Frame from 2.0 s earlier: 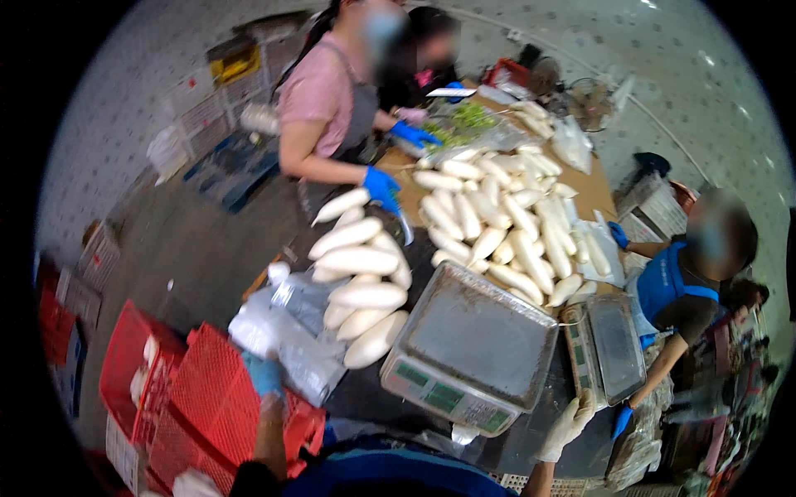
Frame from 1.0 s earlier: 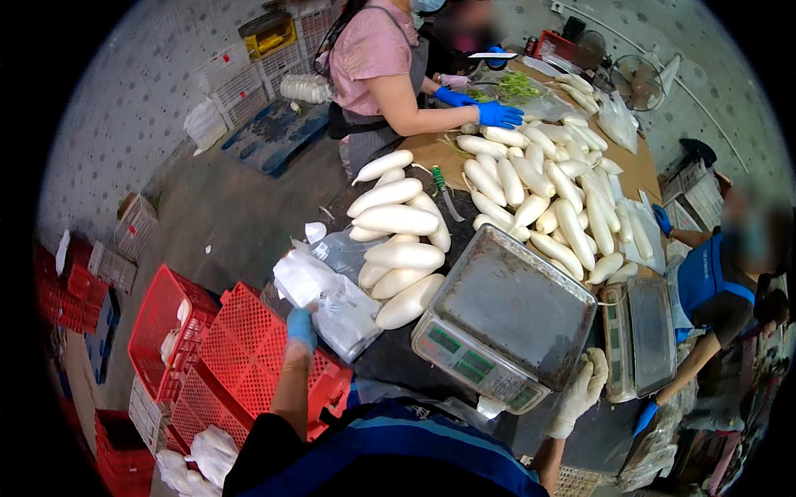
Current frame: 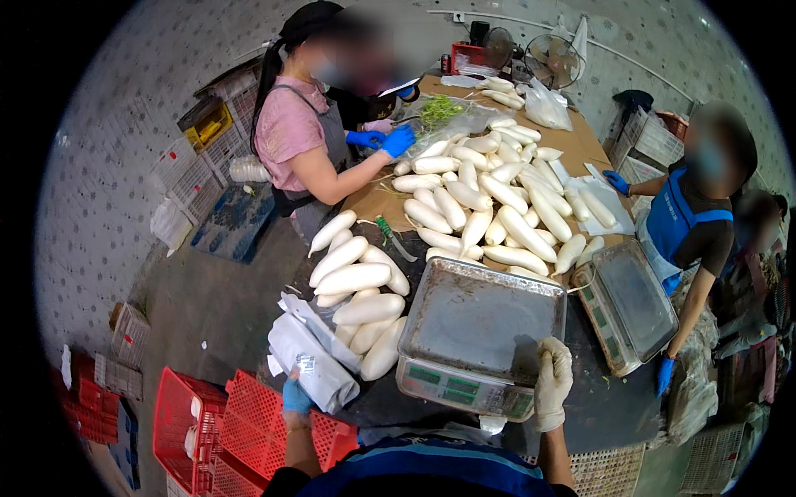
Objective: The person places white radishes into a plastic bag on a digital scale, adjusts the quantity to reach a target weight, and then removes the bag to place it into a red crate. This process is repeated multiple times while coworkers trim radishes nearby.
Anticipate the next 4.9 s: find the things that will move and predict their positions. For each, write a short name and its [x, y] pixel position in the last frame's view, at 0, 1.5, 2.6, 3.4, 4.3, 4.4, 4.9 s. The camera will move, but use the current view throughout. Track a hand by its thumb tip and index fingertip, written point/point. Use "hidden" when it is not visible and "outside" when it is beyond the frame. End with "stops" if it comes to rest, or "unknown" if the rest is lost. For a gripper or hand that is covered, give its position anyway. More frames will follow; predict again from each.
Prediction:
digital scale with steel tray: [480, 338] [497, 335] stops
stack of white plastic bags: [311, 359] [447, 309] [464, 319] [485, 332] [489, 351] [486, 351] [493, 355]
left hand: [294, 368]/[303, 357] [389, 259]/[397, 252] [392, 249]/[401, 248] [464, 323]/[472, 332] [467, 320]/[466, 322] [461, 320]/[455, 297] [467, 357]/[455, 310]
right hand: [547, 355]/[543, 346] [480, 316]/[455, 309] [482, 316]/[505, 305] [522, 328]/[492, 316] [508, 367]/[498, 356] [494, 393]/[492, 387] [493, 418]/[496, 417]

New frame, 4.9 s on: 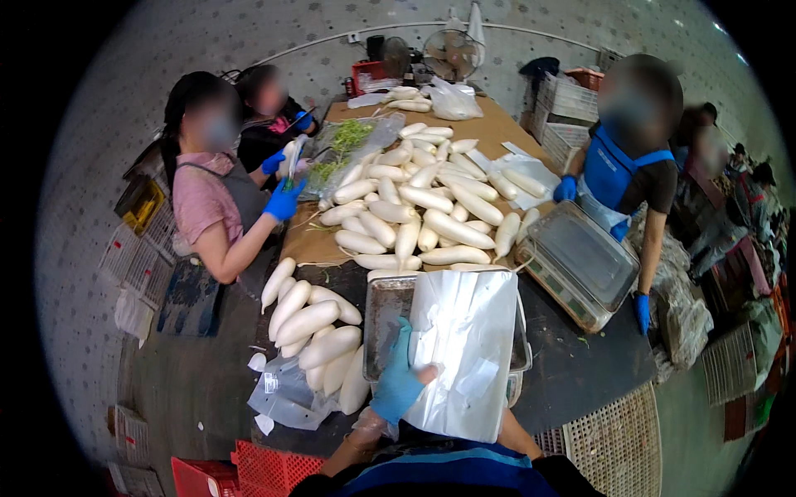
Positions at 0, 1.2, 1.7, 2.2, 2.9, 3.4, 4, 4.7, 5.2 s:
stack of white plastic bags: [460, 354] [453, 358] [444, 355] [217, 378] [274, 416] [275, 413] [270, 408] [278, 409] [278, 409]
translucent plastic bag: [290, 394] [290, 394] [290, 394] [290, 394] [290, 394] [290, 394] [303, 409] [298, 372] [300, 400]
left hand: [430, 365]/[404, 325] [299, 302]/[314, 289] [333, 329]/[351, 320] [194, 390]/[210, 375] [311, 412]/[298, 411] [308, 423]/[311, 419] [279, 424]/[293, 413] [342, 411]/[319, 397] [293, 424]/[269, 411]
right hand: [486, 411]/[490, 409] [495, 422]/[499, 420] [510, 367]/[503, 360] [500, 315]/[457, 310] [476, 329]/[437, 331] [343, 397]/[333, 382] [320, 397]/[313, 390] [317, 376]/[307, 368] [325, 400]/[312, 390]

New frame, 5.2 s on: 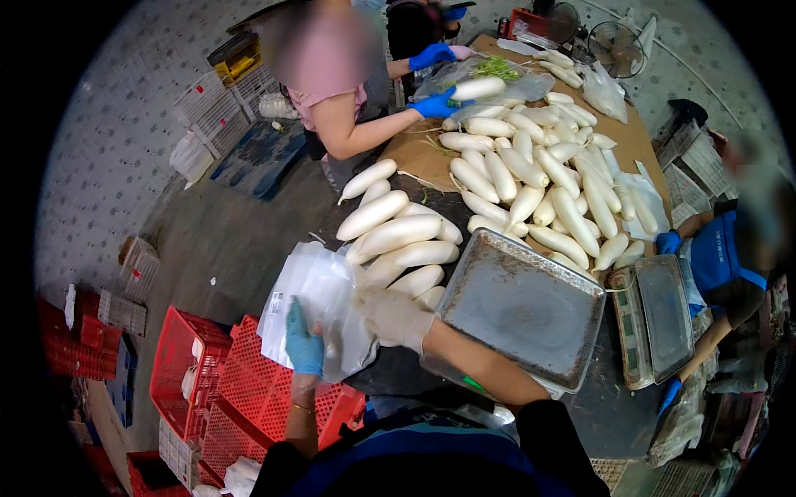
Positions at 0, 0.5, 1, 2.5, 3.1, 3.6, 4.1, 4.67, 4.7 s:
translucent plastic bag: [352, 321] [362, 350] [371, 364] [500, 323] [504, 303] [573, 295] [492, 292] [509, 291] [509, 291]
left hand: [319, 328]/[300, 306] [350, 332]/[352, 337] [397, 308]/[396, 264] [435, 252]/[447, 248] [450, 326]/[447, 319] [431, 294]/[439, 290] [413, 322]/[418, 311] [395, 311]/[395, 315] [396, 311]/[395, 315]
right hand: [368, 322]/[359, 306] [348, 358]/[343, 320] [364, 356]/[363, 354] [511, 339]/[521, 307] [461, 355]/[486, 298] [568, 318]/[567, 298] [520, 328]/[534, 296] [486, 338]/[495, 313] [486, 338]/[495, 313]

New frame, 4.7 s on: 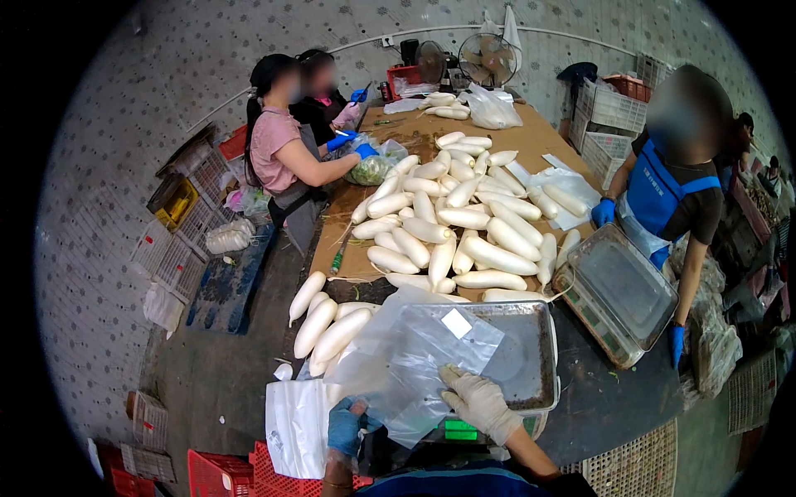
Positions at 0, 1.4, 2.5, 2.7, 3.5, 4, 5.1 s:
translucent plastic bag: [414, 360] [411, 361] [422, 365] [422, 367] [418, 362] [440, 355] [438, 370]
left hand: [363, 401]/[366, 404] [365, 397]/[369, 403] [357, 399]/[365, 399] [354, 396]/[372, 394] [351, 383]/[358, 390] [391, 378]/[403, 375] [346, 386]/[342, 382]
right hand: [445, 396]/[447, 371] [448, 392]/[447, 370] [448, 391]/[445, 373] [450, 388]/[445, 370] [454, 381]/[448, 371] [445, 385]/[440, 365] [539, 339]/[526, 335]

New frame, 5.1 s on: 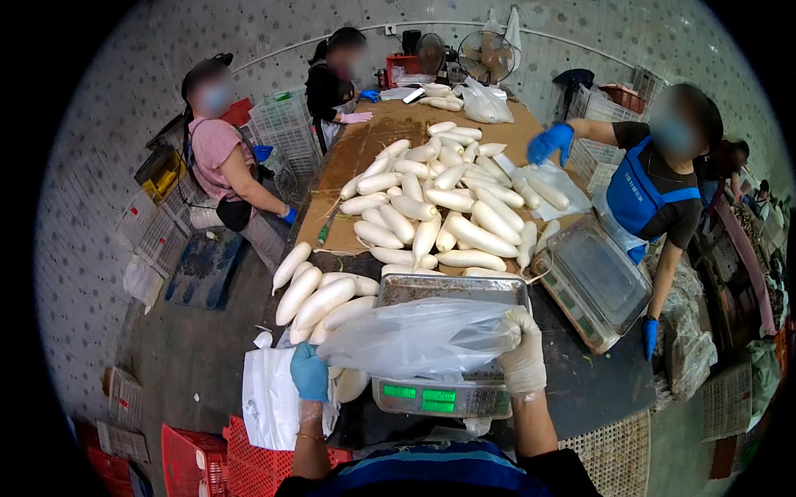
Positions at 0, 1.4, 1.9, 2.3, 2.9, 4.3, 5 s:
translucent plastic bag: [417, 338] [413, 354] [426, 343] [443, 326] [421, 328] [427, 325] [430, 318]
white radish: [322, 306] [322, 306] [322, 306] [321, 306] [320, 288] [418, 313] [418, 313]
white radish: [297, 294] [297, 294] [297, 294] [297, 294] [297, 294] [296, 295] [430, 315]
left hand: [325, 356]/[321, 351] [322, 328]/[321, 320] [295, 339]/[305, 328] [309, 340]/[297, 323] [324, 298]/[304, 292] [297, 308]/[276, 297] [407, 340]/[394, 296]
right hand: [516, 310]/[503, 306] [511, 356]/[504, 361] [512, 333]/[505, 322] [540, 312]/[528, 306] [509, 313]/[495, 305] [501, 314]/[492, 309] [504, 307]/[486, 303]

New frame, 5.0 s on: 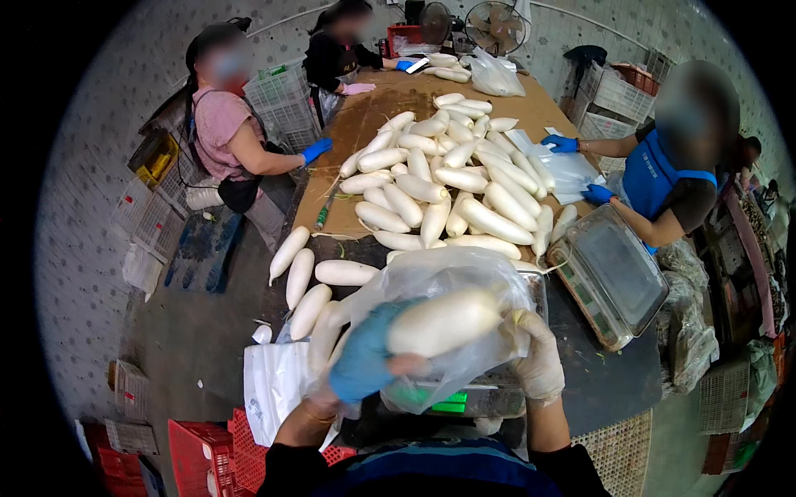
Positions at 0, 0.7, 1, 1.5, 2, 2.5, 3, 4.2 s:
white radish: [444, 323] [444, 359] stops
white radish: [347, 272] [347, 272] [348, 278] [319, 209] [452, 322] [444, 330] stops
left hand: [418, 351]/[402, 298] [314, 303]/[306, 287] [340, 288]/[341, 254] [334, 252]/[310, 213] [444, 342]/[449, 289] [330, 375]/[313, 342] [369, 354]/[331, 321] [333, 352]/[345, 345]
right hand: [526, 313]/[504, 305] [535, 314]/[516, 310] [540, 315]/[516, 309] [535, 325]/[515, 303] [545, 336]/[530, 304] [586, 353]/[584, 329] [545, 366]/[562, 324] [538, 350]/[539, 329]

